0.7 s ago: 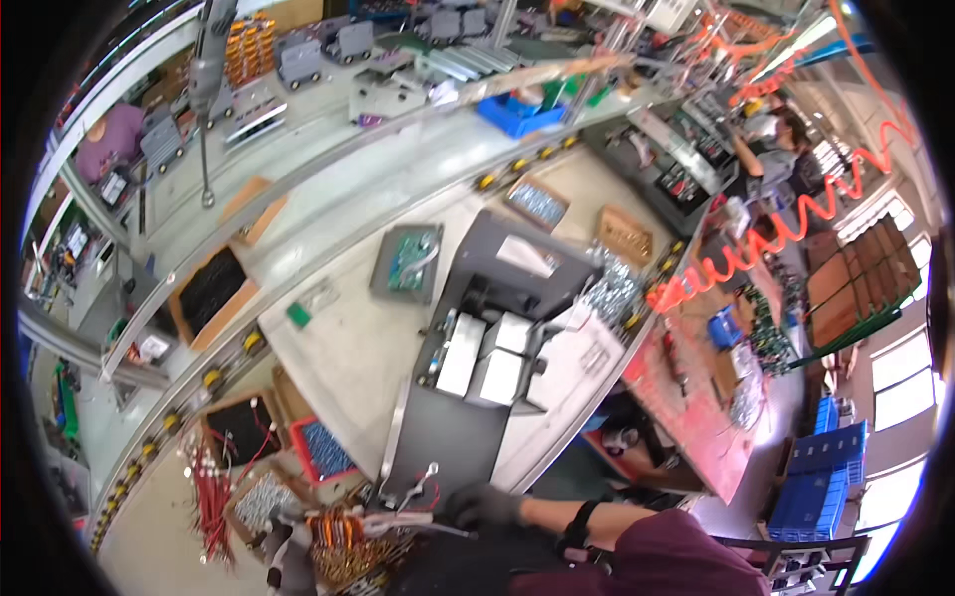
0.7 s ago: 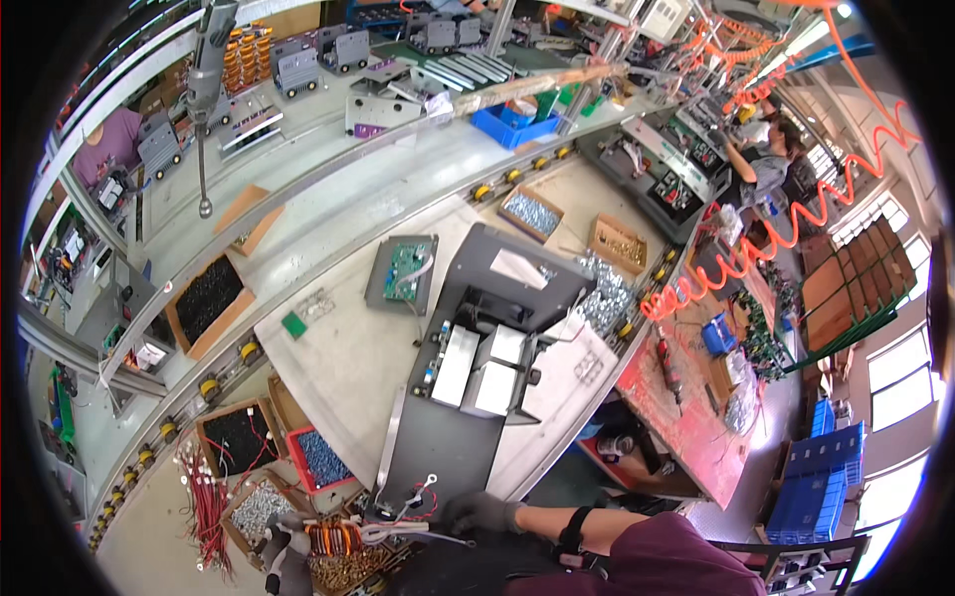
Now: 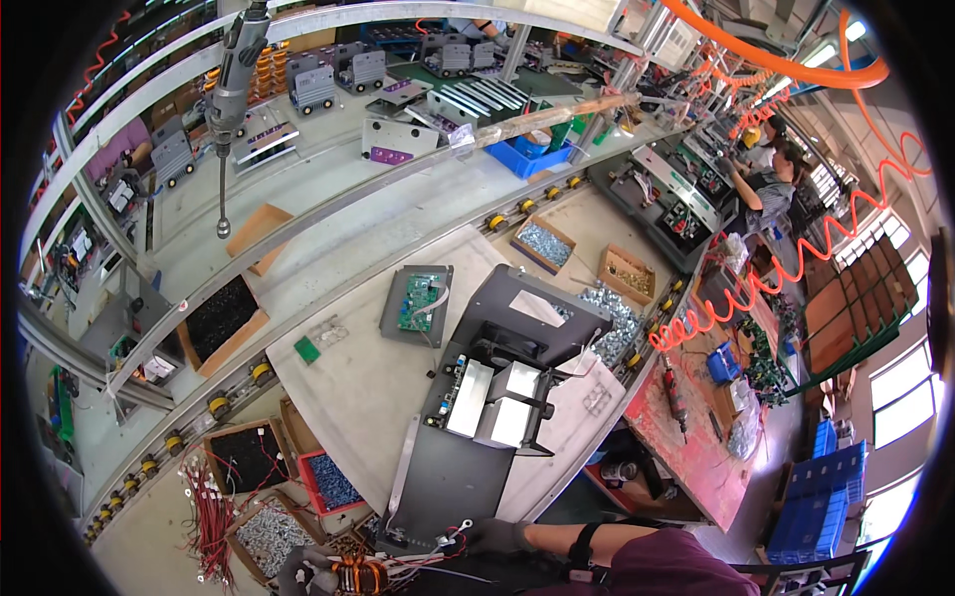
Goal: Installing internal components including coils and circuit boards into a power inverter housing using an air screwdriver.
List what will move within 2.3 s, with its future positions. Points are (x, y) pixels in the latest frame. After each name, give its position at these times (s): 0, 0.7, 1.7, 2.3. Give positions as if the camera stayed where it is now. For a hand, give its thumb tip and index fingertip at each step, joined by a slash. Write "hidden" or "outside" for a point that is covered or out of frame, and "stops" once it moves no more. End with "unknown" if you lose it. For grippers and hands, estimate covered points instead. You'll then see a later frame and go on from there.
copper coil with attached wires: (361, 575) (369, 580) (459, 524) hidden
left hand: (328, 555)/(324, 538) (341, 565)/(331, 546) (422, 506)/(425, 489) (463, 512)/(470, 482)
right hand: (466, 551)/(459, 546) (459, 544)/(460, 541) (477, 529)/(445, 500) (483, 501)/(479, 505)

